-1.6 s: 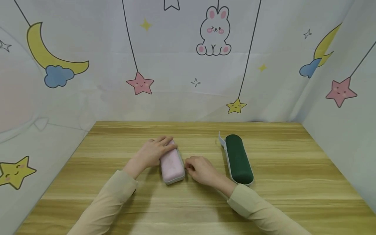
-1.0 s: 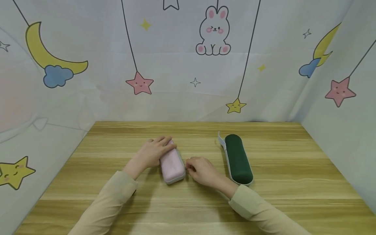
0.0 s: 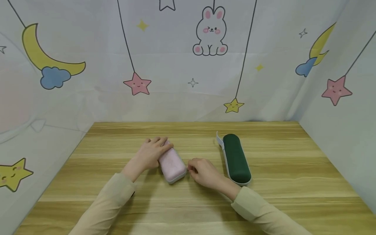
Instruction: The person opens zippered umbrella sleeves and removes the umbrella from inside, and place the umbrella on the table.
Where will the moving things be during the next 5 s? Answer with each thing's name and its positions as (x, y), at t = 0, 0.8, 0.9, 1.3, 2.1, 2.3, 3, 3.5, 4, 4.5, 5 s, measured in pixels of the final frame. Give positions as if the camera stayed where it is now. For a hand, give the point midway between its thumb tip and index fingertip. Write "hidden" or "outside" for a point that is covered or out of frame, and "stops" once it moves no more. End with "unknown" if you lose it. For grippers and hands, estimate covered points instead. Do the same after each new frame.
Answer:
left hand: (163, 151) (162, 152) (162, 152) (162, 154) (160, 154) (160, 154) (160, 155) (160, 156) stops

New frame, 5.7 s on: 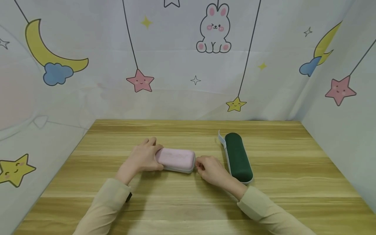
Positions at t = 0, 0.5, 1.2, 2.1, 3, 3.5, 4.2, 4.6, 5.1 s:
right hand: (195, 168) (196, 168) (195, 168) (191, 170) (186, 171) (184, 171) (180, 171) (177, 172) (175, 173)

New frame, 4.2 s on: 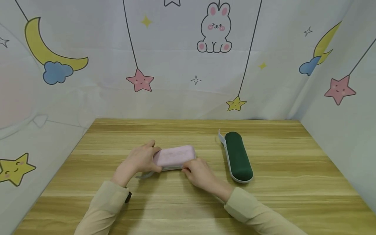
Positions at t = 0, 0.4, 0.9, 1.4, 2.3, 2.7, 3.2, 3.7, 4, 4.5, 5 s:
left hand: (158, 159) (158, 159) (159, 159) (159, 159) (160, 158) (162, 157) (162, 158) (162, 157) (162, 156) (163, 153) (168, 151)
right hand: (180, 170) (178, 171) (175, 172) (173, 172) (176, 171) (180, 167) (189, 163) (191, 155) (190, 153) (187, 155) (185, 156)

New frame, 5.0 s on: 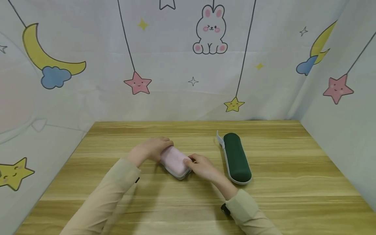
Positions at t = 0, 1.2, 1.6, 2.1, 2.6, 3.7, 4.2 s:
left hand: (165, 153) (172, 147) (175, 152) (183, 162) (184, 164) (180, 159) (176, 159)

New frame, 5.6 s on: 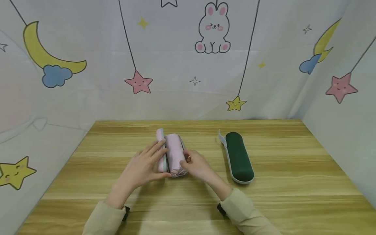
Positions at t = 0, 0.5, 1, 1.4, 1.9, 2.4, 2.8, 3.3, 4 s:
pink zippered umbrella case: (169, 154) (165, 154) (164, 155) (163, 155) stops
folded pink umbrella: (176, 155) (174, 154) (173, 154) (173, 154) (173, 154) (173, 154) (173, 152) (174, 151) (179, 148)
left hand: (166, 162) (162, 164) (161, 165) (158, 167) (157, 168) (157, 167) (156, 168) (153, 169) (151, 171)
right hand: (179, 155) (175, 154) (172, 154) (171, 153) (171, 152) (172, 149) (172, 149) (172, 147) (177, 143)

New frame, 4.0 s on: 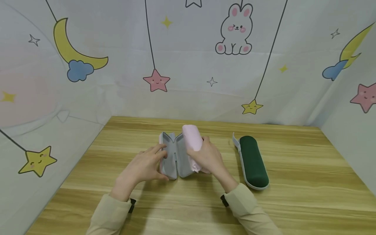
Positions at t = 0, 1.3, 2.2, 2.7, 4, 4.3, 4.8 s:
folded pink umbrella: (194, 148) (204, 151) (203, 154) stops
left hand: (165, 169) (161, 171) (161, 171) (161, 171) (165, 169) (168, 167) (178, 163)
right hand: (192, 143) (200, 146) (200, 151) (200, 152) (201, 150) (203, 148) (206, 148)

